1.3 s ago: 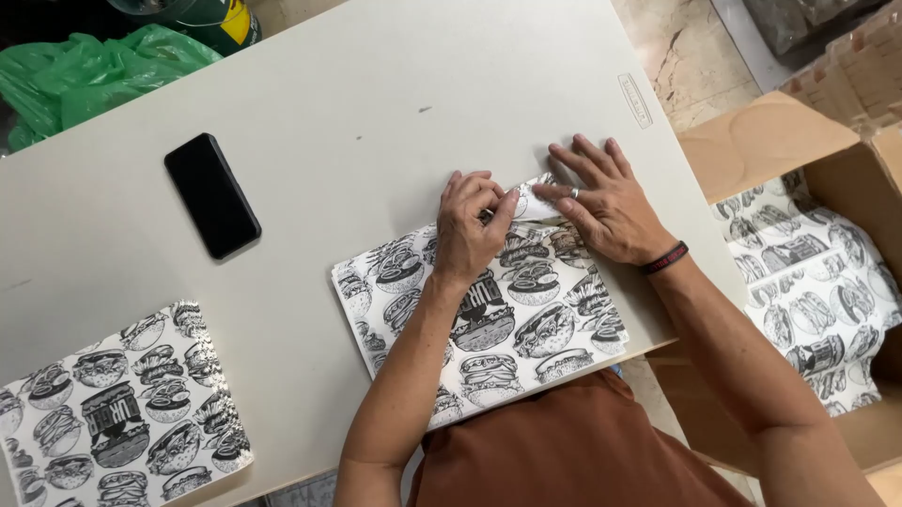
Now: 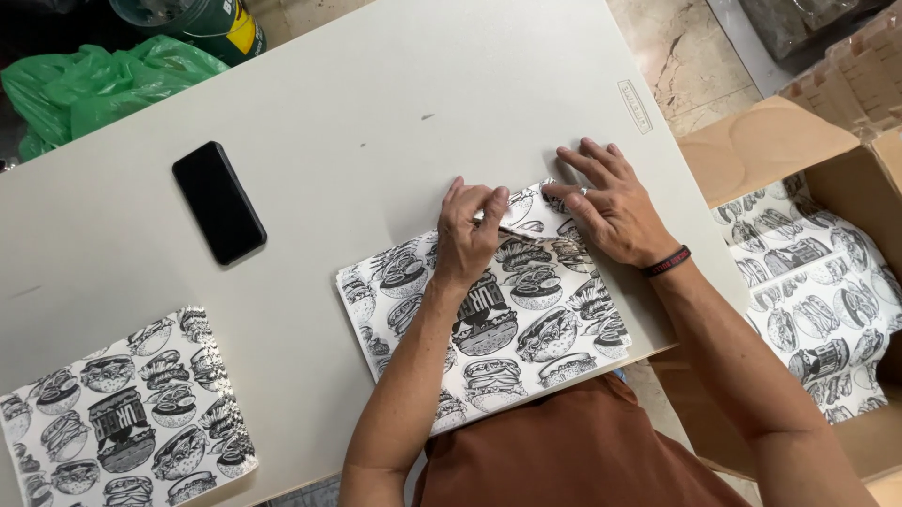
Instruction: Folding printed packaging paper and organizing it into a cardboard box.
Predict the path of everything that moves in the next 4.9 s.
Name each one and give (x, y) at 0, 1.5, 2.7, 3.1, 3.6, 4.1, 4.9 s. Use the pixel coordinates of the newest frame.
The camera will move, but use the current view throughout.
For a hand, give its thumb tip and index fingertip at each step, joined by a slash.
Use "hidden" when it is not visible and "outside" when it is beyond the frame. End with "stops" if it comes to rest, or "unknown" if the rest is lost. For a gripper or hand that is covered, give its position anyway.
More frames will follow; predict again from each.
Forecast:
right hand: (568, 199)/(543, 189) (574, 192)/(543, 187) (575, 196)/(542, 187) (569, 196)/(542, 190) (588, 188)/(551, 183) (564, 203)/(536, 194) (560, 206)/(534, 191)

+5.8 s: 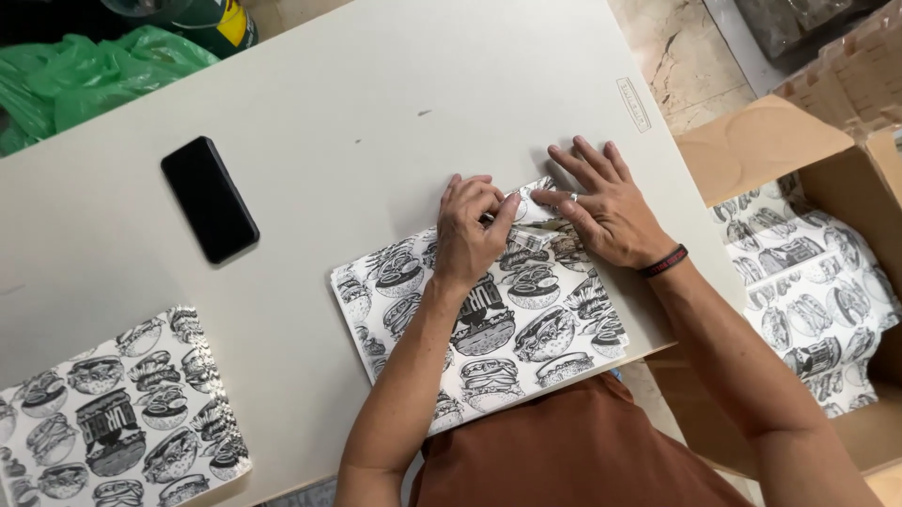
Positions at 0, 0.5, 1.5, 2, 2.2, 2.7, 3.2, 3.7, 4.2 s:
left hand: (518, 200)/(498, 226) (518, 197)/(503, 224) (517, 199)/(501, 224) (511, 193)/(503, 224) (519, 198)/(498, 226) (515, 241)/(522, 233) (513, 203)/(504, 229) stops
right hand: (559, 206)/(533, 195) (567, 195)/(540, 190) (564, 203)/(531, 192) (568, 193)/(542, 191) (558, 201)/(532, 188) (571, 193)/(551, 168) (560, 204)/(542, 191) (567, 203)/(533, 192) (569, 196)/(542, 191)

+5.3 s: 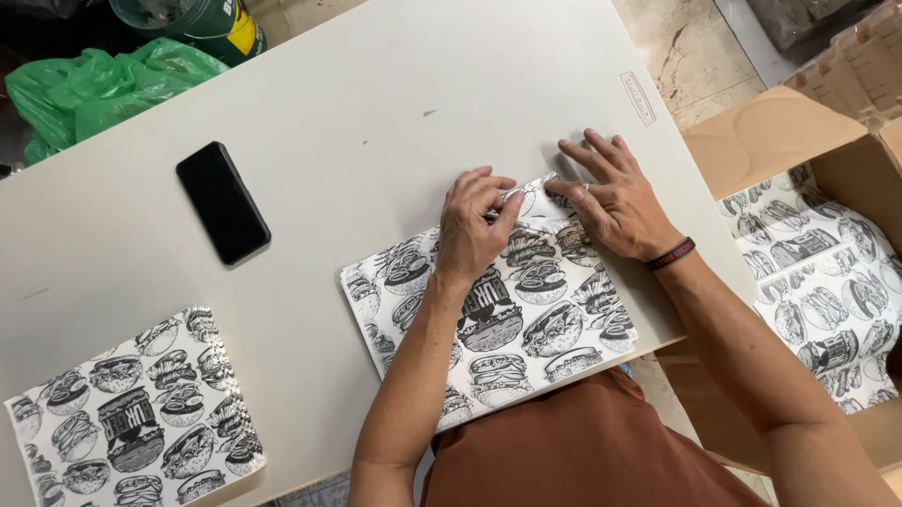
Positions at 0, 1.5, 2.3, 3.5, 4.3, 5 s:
left hand: (522, 196)/(503, 219) (518, 193)/(509, 197) (522, 198)/(504, 216) (523, 196)/(503, 221) (539, 224)/(527, 208) (501, 193)/(498, 220)
right hand: (570, 190)/(545, 187) (582, 184)/(549, 181) (584, 182)/(553, 179) (573, 187)/(547, 184) (588, 180)/(553, 176) (582, 183)/(553, 180)

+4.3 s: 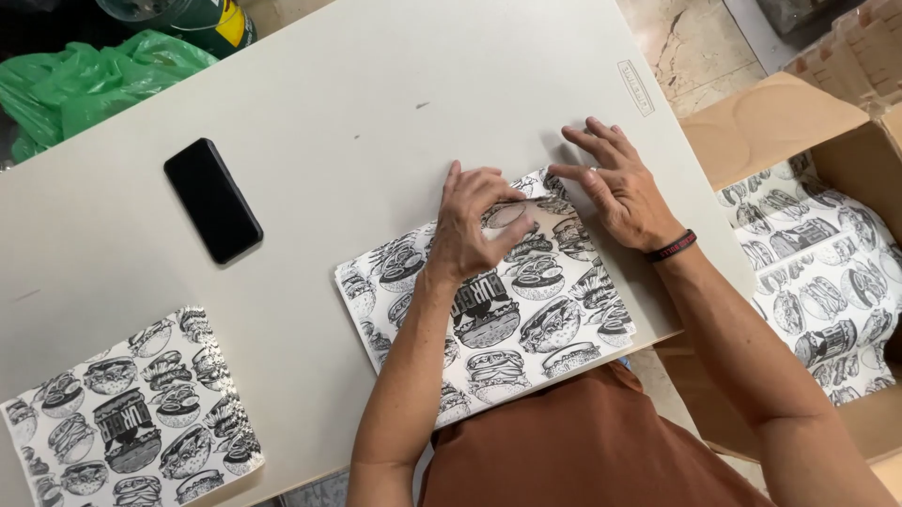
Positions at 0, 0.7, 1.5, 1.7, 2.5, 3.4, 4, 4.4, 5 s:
left hand: (535, 221)/(522, 203) (496, 189)/(493, 216) (503, 187)/(498, 215) (508, 189)/(499, 216) (510, 195)/(494, 219) (520, 215)/(515, 220) (515, 198)/(514, 190) (523, 204)/(502, 226) (525, 206)/(501, 191)
right hand: (584, 175)/(548, 171) (578, 178)/(549, 174) (576, 178)/(546, 177) (566, 183)/(542, 179) (548, 200)/(546, 196) (553, 192)/(547, 188) (545, 219)/(540, 227) (564, 198)/(547, 180) (581, 180)/(547, 176)

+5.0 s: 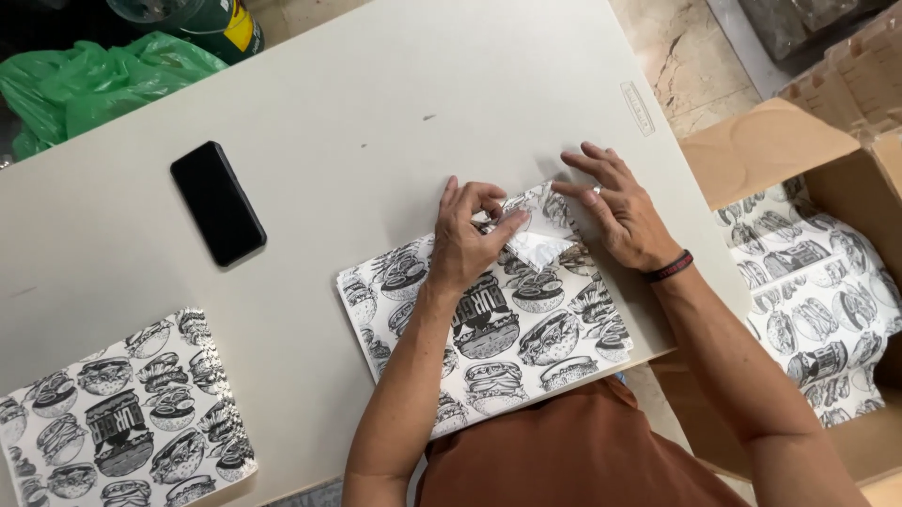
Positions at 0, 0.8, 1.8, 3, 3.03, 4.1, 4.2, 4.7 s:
left hand: (528, 218)/(505, 203) (525, 211)/(503, 226) (518, 207)/(505, 212) (520, 206)/(498, 228) (520, 206)/(498, 228) (520, 206)/(500, 225) (521, 205)/(500, 225) (523, 212)/(509, 223)
right hand: (584, 194)/(551, 189) (566, 206)/(539, 199) (582, 194)/(551, 189) (562, 203)/(540, 200) (562, 205)/(539, 201) (567, 204)/(539, 203) (586, 189)/(550, 184) (583, 190)/(551, 192)

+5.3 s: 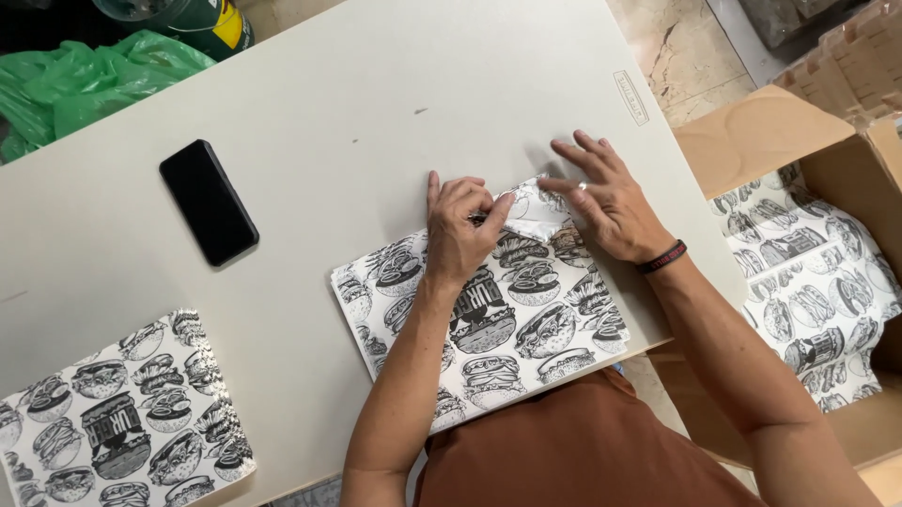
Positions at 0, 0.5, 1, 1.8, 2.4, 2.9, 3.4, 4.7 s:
right hand: (573, 188)/(538, 187) (556, 196)/(533, 195) (567, 188)/(540, 187) (564, 190)/(537, 188) (570, 188)/(540, 189) (568, 189)/(534, 189) (560, 193)/(536, 192) (567, 187)/(539, 187)

